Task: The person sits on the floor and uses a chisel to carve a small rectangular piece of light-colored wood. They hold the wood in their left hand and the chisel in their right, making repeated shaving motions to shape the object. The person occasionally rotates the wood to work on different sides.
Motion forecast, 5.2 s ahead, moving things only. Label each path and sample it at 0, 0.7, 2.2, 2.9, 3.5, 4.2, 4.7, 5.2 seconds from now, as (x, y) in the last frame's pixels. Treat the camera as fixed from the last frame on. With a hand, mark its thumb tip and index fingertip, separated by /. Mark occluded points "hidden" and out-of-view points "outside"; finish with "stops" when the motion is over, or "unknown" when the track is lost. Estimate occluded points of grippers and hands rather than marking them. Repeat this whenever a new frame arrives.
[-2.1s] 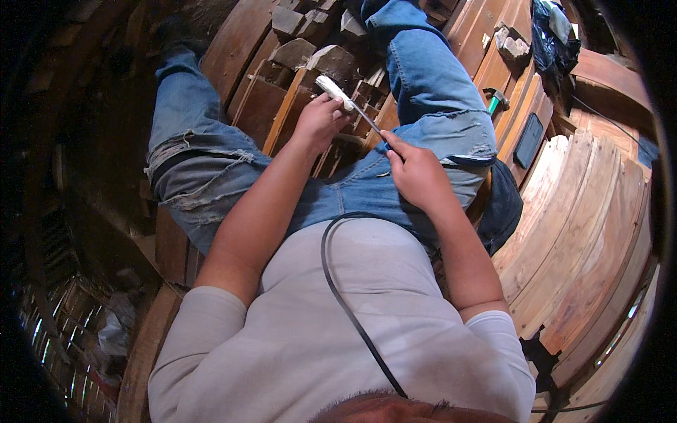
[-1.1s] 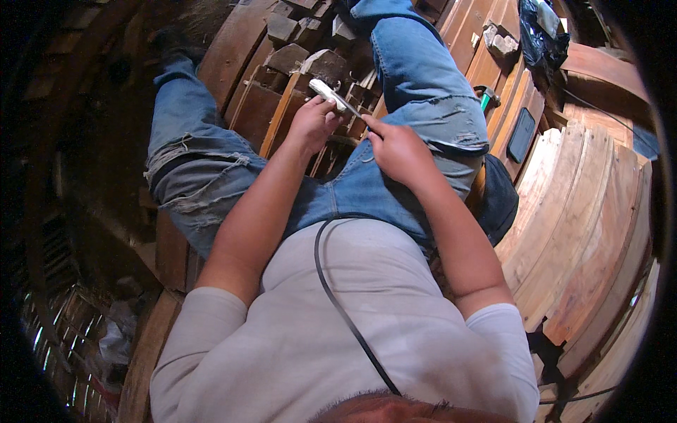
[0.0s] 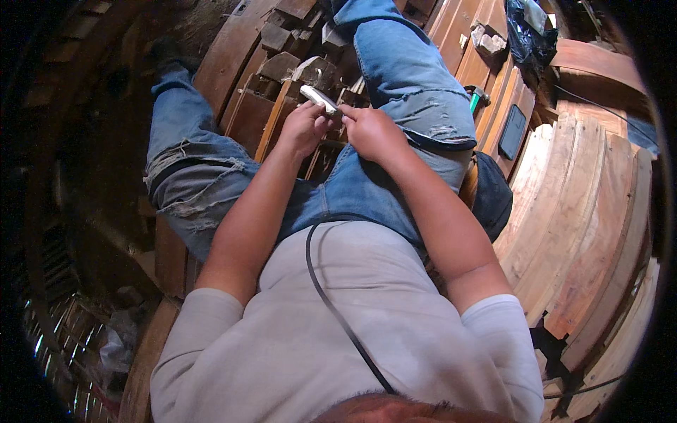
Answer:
small pale wood piece: (318, 100) (316, 103) (321, 107) (322, 77) (319, 71) (351, 92) (346, 96) (350, 90)
blue-handled chisel: (335, 107) (345, 116) (357, 84) (367, 88) (367, 92) (357, 73) (429, 41) (394, 53)
left hand: (320, 103)/(326, 101) (312, 105)/(320, 103) (315, 105)/(330, 108) (314, 86)/(326, 70) (315, 79)/(324, 65) (350, 106)/(354, 84) (335, 106)/(354, 89) (339, 112)/(352, 81)
right hand: (347, 120)/(343, 111) (361, 132)/(355, 120) (367, 92)/(358, 84) (376, 114)/(378, 100) (375, 122)/(381, 111) (360, 102)/(368, 97) (416, 65)/(418, 68) (376, 87)/(381, 82)

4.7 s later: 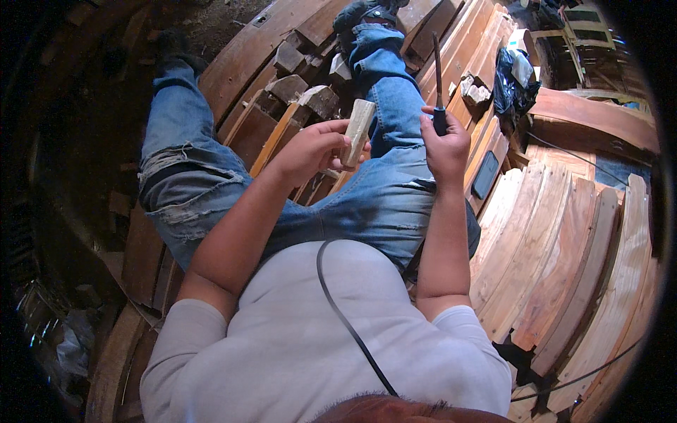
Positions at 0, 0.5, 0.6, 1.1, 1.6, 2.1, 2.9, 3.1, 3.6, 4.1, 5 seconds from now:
small pale wood piece: (358, 132) (364, 128) (368, 128) (385, 129) (379, 137) (381, 131) (359, 112) (362, 112) (346, 111) (335, 115) (323, 128)
blue-handled chisel: (439, 95) (413, 103) (412, 106) (431, 107) (391, 126) (404, 119) (417, 112) (412, 113) (406, 119) (368, 115) (351, 122)
left hand: (348, 140)/(363, 125) (351, 146)/(366, 119) (352, 148)/(367, 123) (362, 157)/(369, 114) (364, 155)/(371, 135) (360, 141)/(363, 126) (328, 106)/(331, 91) (336, 110)/(333, 90) (344, 122)/(343, 103) (333, 134)/(336, 122) (324, 136)/(327, 137)
right hand: (424, 115)/(423, 117) (392, 131)/(394, 126) (389, 135)/(395, 123) (420, 125)/(414, 114) (393, 130)/(377, 133) (403, 124)/(391, 119) (388, 136)/(394, 121) (387, 133)/(394, 120) (392, 132)/(388, 128) (353, 127)/(353, 134) (341, 138)/(347, 140)

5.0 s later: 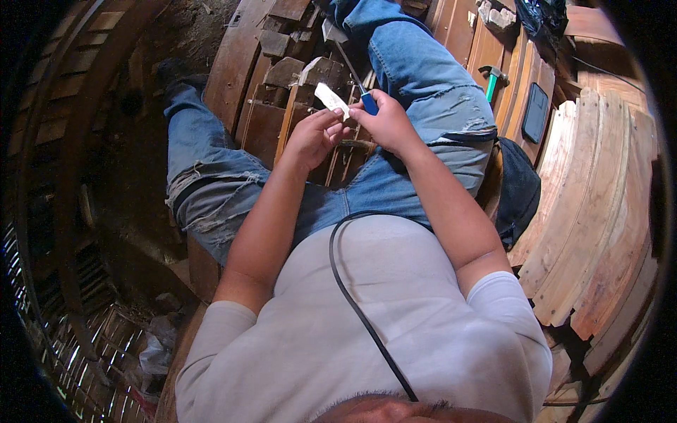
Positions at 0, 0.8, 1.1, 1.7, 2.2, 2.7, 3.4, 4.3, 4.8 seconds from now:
blue-handled chisel: (360, 87) (375, 132) stops
left hand: (336, 110)/(341, 109) (335, 103)/(342, 106) (339, 103)/(342, 107) (341, 104)/(346, 105) (342, 105)/(346, 109) (346, 104)/(352, 108) stops
right hand: (353, 107)/(363, 107) (392, 161)/(382, 136) (393, 159)/(383, 135) (386, 160)/(379, 132) (388, 155)/(381, 131) (397, 153)/(388, 130) (395, 153)/(387, 129) (396, 156)/(386, 133) (391, 153)/(383, 128)

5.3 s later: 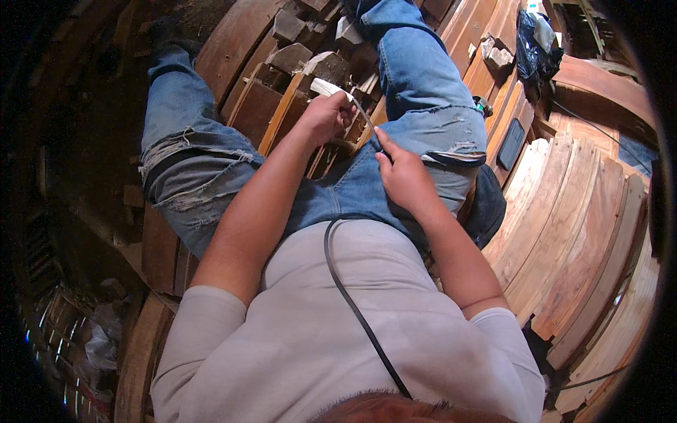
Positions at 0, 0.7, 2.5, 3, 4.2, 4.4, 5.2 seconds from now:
blue-handled chisel: (372, 127) (371, 126) (376, 119) (376, 115) (373, 98) (378, 110) (359, 127)
left hand: (347, 99)/(349, 102) (347, 100)/(349, 105) (344, 100)/(351, 102) (344, 98)/(350, 100) (345, 106)/(350, 101) (344, 106)/(347, 103) (328, 98)/(335, 105)
right hand: (379, 156)/(377, 128) (382, 159)/(380, 129) (393, 148)/(384, 124) (389, 138)/(379, 115) (378, 111)/(375, 96) (388, 125)/(382, 108) (376, 153)/(366, 132)

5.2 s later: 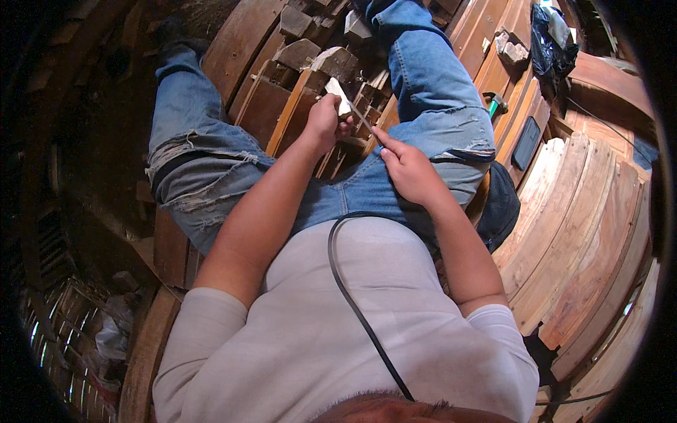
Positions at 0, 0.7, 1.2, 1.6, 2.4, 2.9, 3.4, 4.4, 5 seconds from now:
blue-handled chisel: (368, 126) (354, 104) (365, 120) (364, 118) (360, 109) (362, 114) (353, 105) (351, 107) (352, 112)
left hand: (337, 96)/(345, 102) (338, 97)/(349, 105) (337, 97)/(350, 106) (338, 94)/(353, 106) (338, 95)/(352, 113) (338, 95)/(353, 113) (336, 95)/(351, 108) (330, 93)/(341, 110) (327, 94)/(338, 111)
right hand: (386, 152)/(375, 130) (366, 118)/(358, 101) (380, 142)/(371, 121) (377, 142)/(370, 122) (370, 127)/(364, 111) (371, 129)/(364, 112) (363, 119)/(356, 102) (361, 124)/(355, 108) (362, 133)/(356, 114)

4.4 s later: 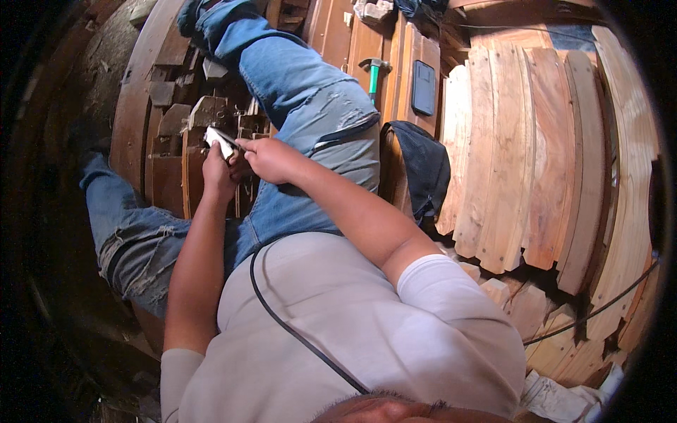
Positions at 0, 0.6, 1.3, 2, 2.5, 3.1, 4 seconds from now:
right hand: (249, 155)/(240, 142) (253, 162)/(242, 148) (247, 152)/(238, 140) (239, 148)/(230, 137) (254, 152)/(243, 138) (264, 166)/(252, 150) (262, 160)/(250, 147)

